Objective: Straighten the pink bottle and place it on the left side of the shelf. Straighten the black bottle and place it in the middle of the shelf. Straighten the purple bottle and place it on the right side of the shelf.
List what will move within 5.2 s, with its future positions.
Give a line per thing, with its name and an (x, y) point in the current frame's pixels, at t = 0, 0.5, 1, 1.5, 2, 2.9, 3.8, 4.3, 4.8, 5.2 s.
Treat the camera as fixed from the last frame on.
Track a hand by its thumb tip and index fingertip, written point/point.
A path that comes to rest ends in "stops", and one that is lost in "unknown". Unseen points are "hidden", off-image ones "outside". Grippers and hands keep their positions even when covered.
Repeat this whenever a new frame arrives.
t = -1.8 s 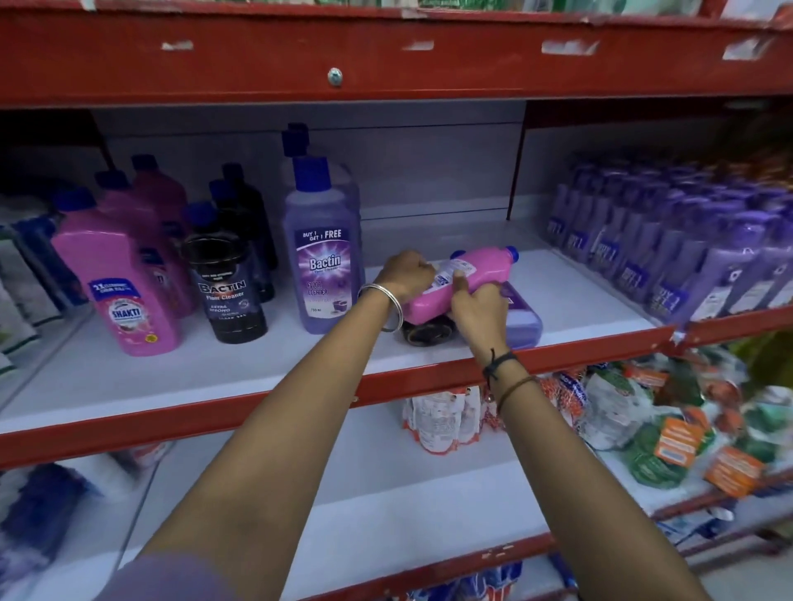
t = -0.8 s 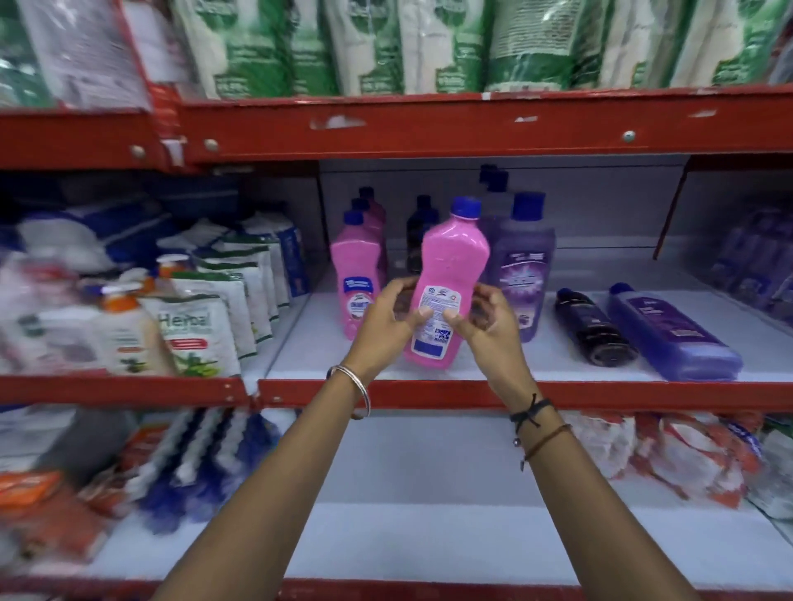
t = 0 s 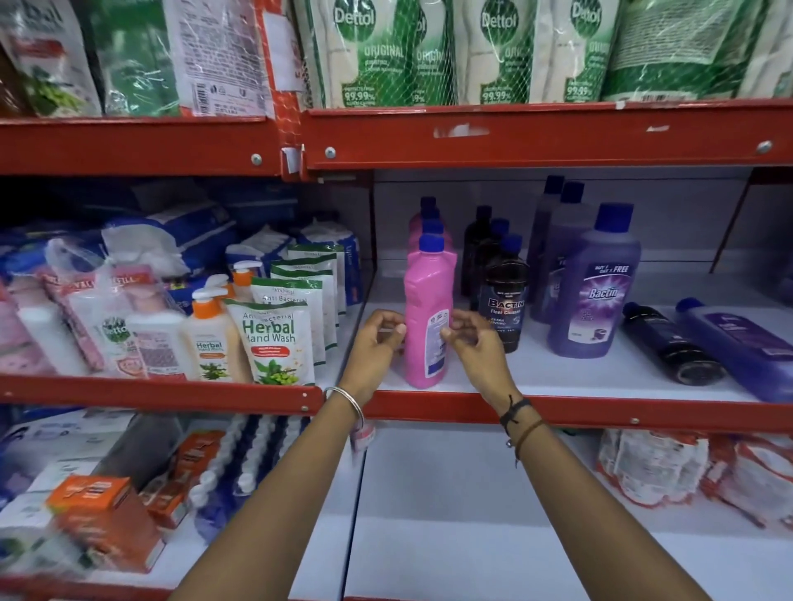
black Bactin cleaner bottle: (670, 344) (670, 344) (670, 344) (665, 342) (677, 329) (513, 323) stops
purple Bactin cleaner bottle: (741, 348) (741, 348) (741, 348) (741, 348) (741, 348) (741, 348) (741, 348) (741, 348) (725, 353) (703, 357)
left hand: (405, 328)/(407, 324) (412, 325)/(411, 312) (421, 325)/(410, 311) (657, 348)/(656, 343) (676, 360)/(665, 337) (508, 355)/(501, 325) (497, 316)/(514, 313) (569, 330)/(561, 316) (741, 350)/(731, 361) (737, 348)/(710, 342)
right hand: (442, 330)/(446, 315) (442, 335)/(451, 322) (491, 332)/(493, 317) (698, 334)/(708, 335) (690, 344)/(693, 344) (527, 347)/(538, 327) (527, 342)/(523, 326) (586, 328)/(587, 313) (787, 338)/outside (755, 341)/(753, 357)

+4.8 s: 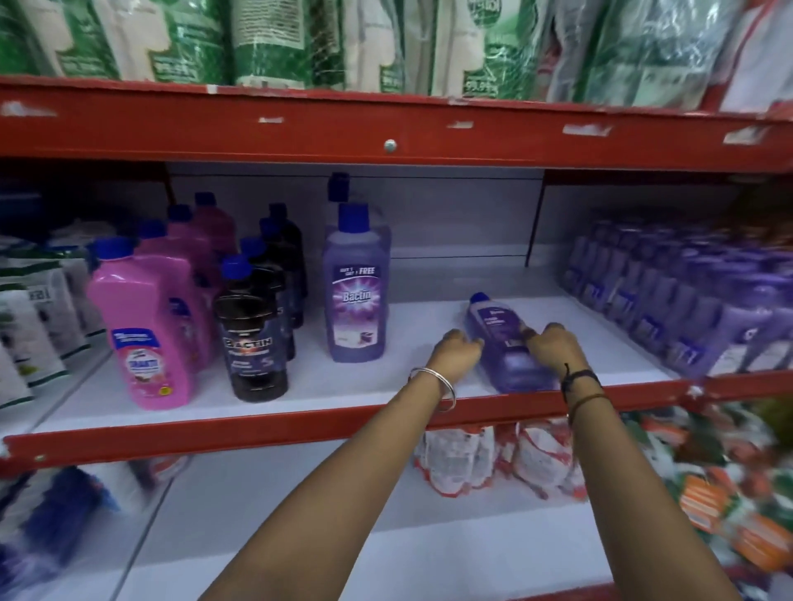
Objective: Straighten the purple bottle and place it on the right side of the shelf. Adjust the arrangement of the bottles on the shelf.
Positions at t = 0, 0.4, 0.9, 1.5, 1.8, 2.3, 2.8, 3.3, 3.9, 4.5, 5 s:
black Bactin cleaner bottle: (250, 335) (250, 335) (250, 335) (250, 335) (250, 335) (250, 335) (250, 335) (250, 335) (250, 335) (248, 334) (228, 352)
purple Bactin cleaner bottle: (506, 343) (493, 346) (434, 306) (359, 314) (361, 316) (371, 317) (366, 316) (362, 316) stops
left hand: (483, 344)/(478, 355) (484, 342)/(472, 336) (424, 325)/(410, 297) (329, 338)/(331, 310) (324, 340)/(326, 319) (331, 356)/(355, 346) (296, 315)/(336, 310) (302, 323)/(329, 304) (286, 331)/(321, 315) (165, 330)/(207, 305) (142, 362)/(198, 321)
right hand: (525, 329)/(541, 339) (498, 334)/(506, 348) (439, 338)/(453, 311) (365, 346)/(385, 320) (371, 346)/(389, 326) (360, 342)/(383, 329) (383, 343)/(390, 330) (394, 327)/(385, 322) (399, 337)/(400, 332) (272, 317)/(266, 308) (252, 346)/(264, 323)

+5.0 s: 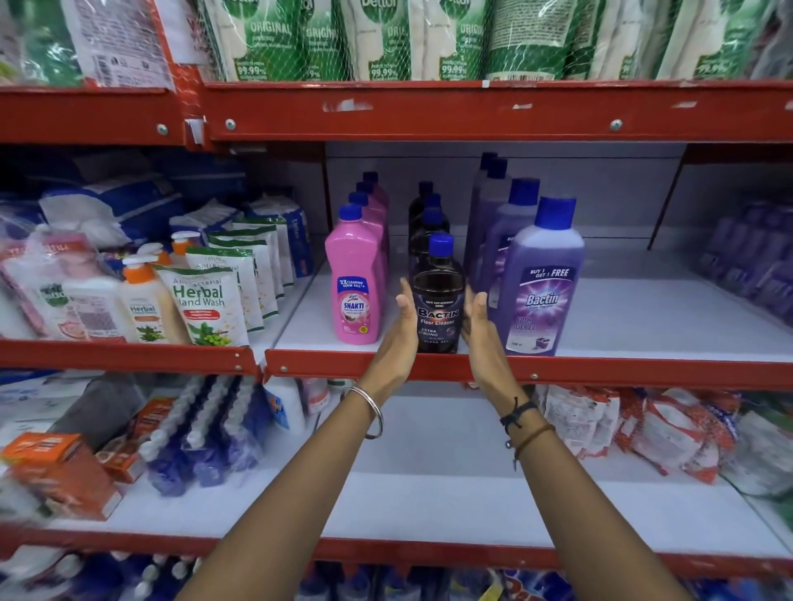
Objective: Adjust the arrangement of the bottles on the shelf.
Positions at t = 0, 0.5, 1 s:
left hand: (412, 293)/(409, 273) (308, 269)/(313, 250) (305, 265)/(324, 244)
right hand: (476, 290)/(457, 278) (430, 296)/(426, 265) (372, 261)/(366, 263)

